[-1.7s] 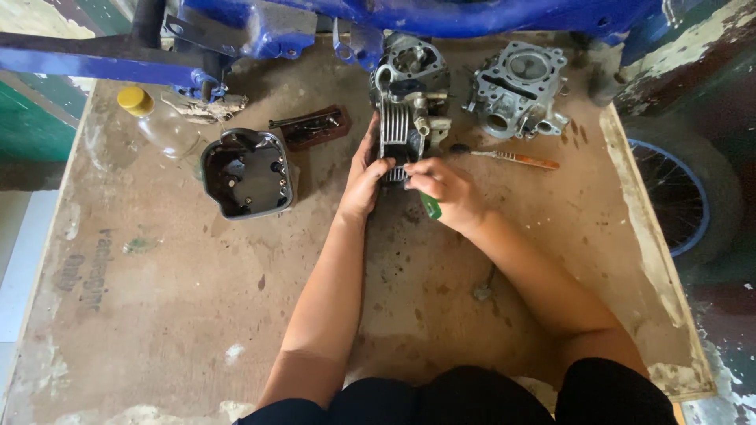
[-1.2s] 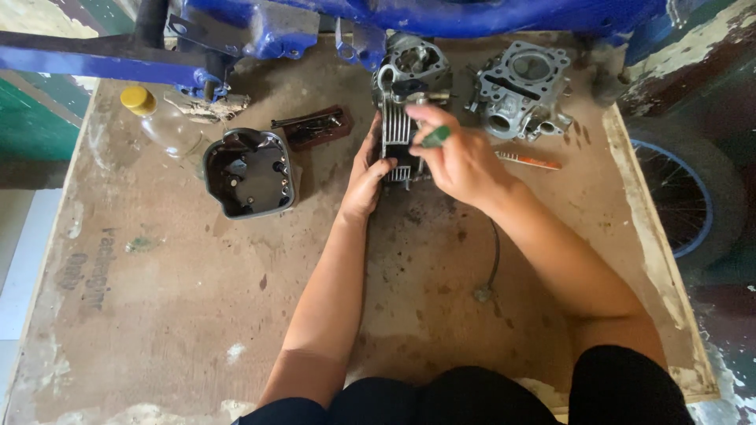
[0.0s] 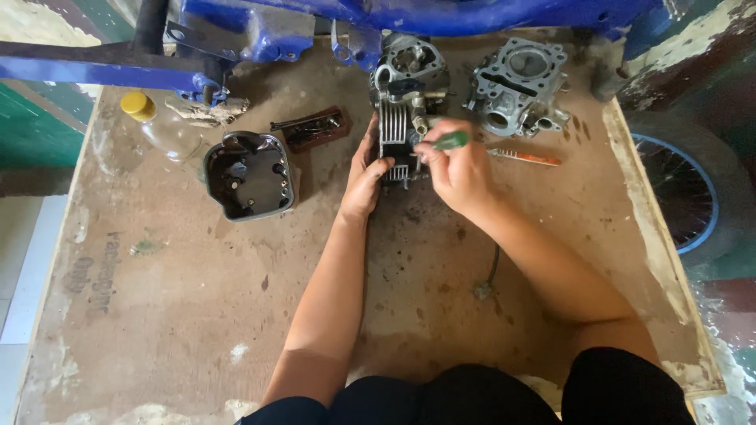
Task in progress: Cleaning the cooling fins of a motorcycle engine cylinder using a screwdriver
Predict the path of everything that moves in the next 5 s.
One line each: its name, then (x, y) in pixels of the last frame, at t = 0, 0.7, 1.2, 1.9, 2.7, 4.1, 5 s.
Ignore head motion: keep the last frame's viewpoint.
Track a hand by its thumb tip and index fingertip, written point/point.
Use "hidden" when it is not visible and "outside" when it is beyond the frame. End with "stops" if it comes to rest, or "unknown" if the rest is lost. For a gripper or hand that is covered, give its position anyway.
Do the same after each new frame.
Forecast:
green-handled screwdriver: (435, 144) (455, 190) (455, 185) (452, 141) (422, 167) (429, 145) (439, 132)
right hand: (421, 141)/(432, 134) (443, 177)/(452, 181) (440, 173)/(449, 181) (445, 129)/(452, 124) (404, 163)/(408, 156) (418, 143)/(425, 136) (425, 129)/(432, 124)

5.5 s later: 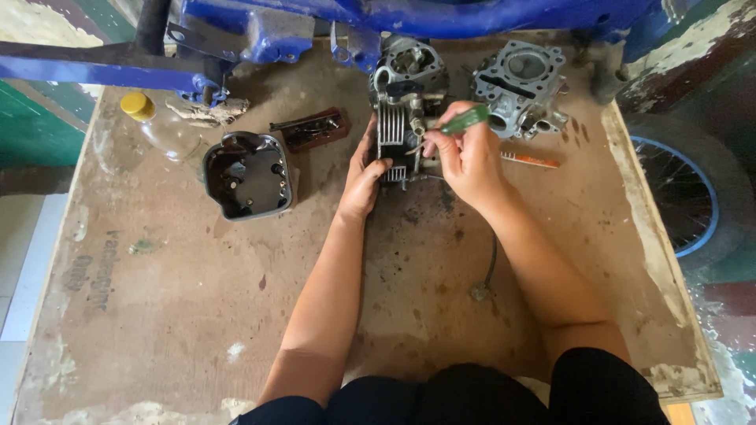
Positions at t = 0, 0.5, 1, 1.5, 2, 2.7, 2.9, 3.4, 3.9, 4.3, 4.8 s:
green-handled screwdriver: (445, 129) (423, 154) (425, 149) (438, 139) (439, 134) (437, 141) (435, 144) (432, 150) (428, 161) (430, 158) (433, 155)
right hand: (433, 125)/(442, 118) (410, 149)/(413, 142) (417, 148)/(416, 139) (427, 134)/(436, 128) (427, 128)/(434, 122) (424, 138)/(434, 132) (420, 139)/(428, 135) (417, 145)/(426, 143) (410, 157)/(422, 154) (412, 152)/(422, 151) (416, 151)/(422, 150)

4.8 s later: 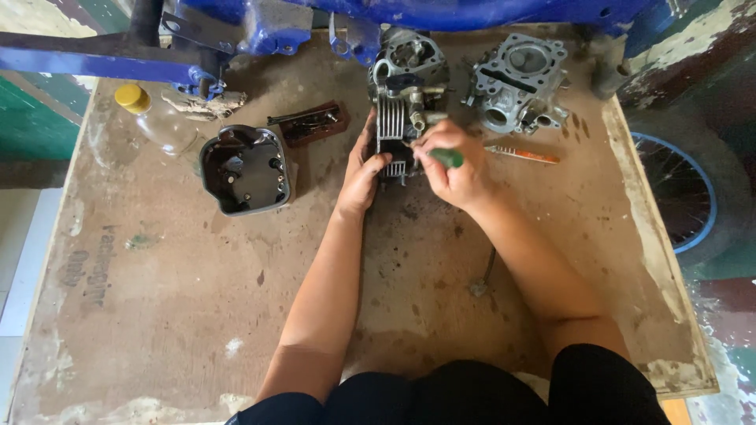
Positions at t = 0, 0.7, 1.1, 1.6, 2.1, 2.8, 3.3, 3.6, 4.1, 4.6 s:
green-handled screwdriver: (432, 152) (412, 178) (432, 145) (435, 143) (453, 132) (443, 132) (434, 139) (431, 141) (454, 145) (466, 145)
right hand: (415, 148)/(422, 147) (402, 167)/(400, 169) (420, 144)/(426, 136) (420, 141)/(427, 134) (444, 123)/(451, 118) (431, 131)/(439, 123) (420, 136)/(425, 131) (417, 137)/(420, 133) (443, 134)/(446, 133) (459, 136)/(465, 134)

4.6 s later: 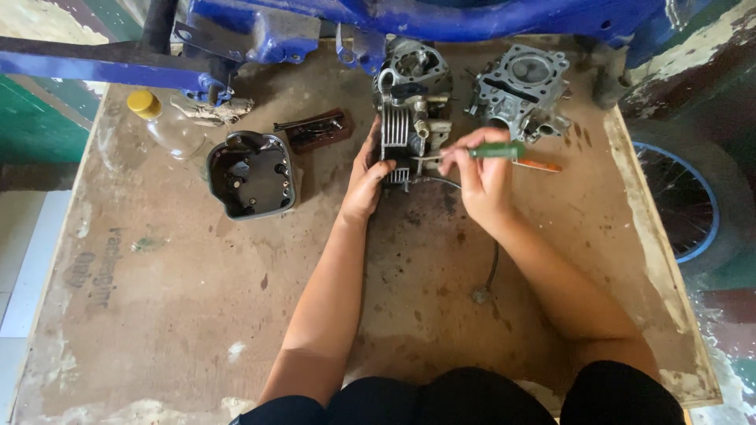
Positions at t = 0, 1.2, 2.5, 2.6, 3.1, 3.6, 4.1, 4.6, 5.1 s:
green-handled screwdriver: (469, 152) (439, 211) (443, 194) (456, 186) (428, 192) (451, 180) (456, 165) (456, 164) (454, 158)
right hand: (462, 143)/(467, 141) (426, 211)/(428, 214) (425, 186)/(437, 195) (437, 180)/(449, 191) (408, 167)/(410, 169) (431, 168)/(440, 173) (438, 153)/(447, 153) (443, 156)/(451, 154) (443, 150)/(448, 150)

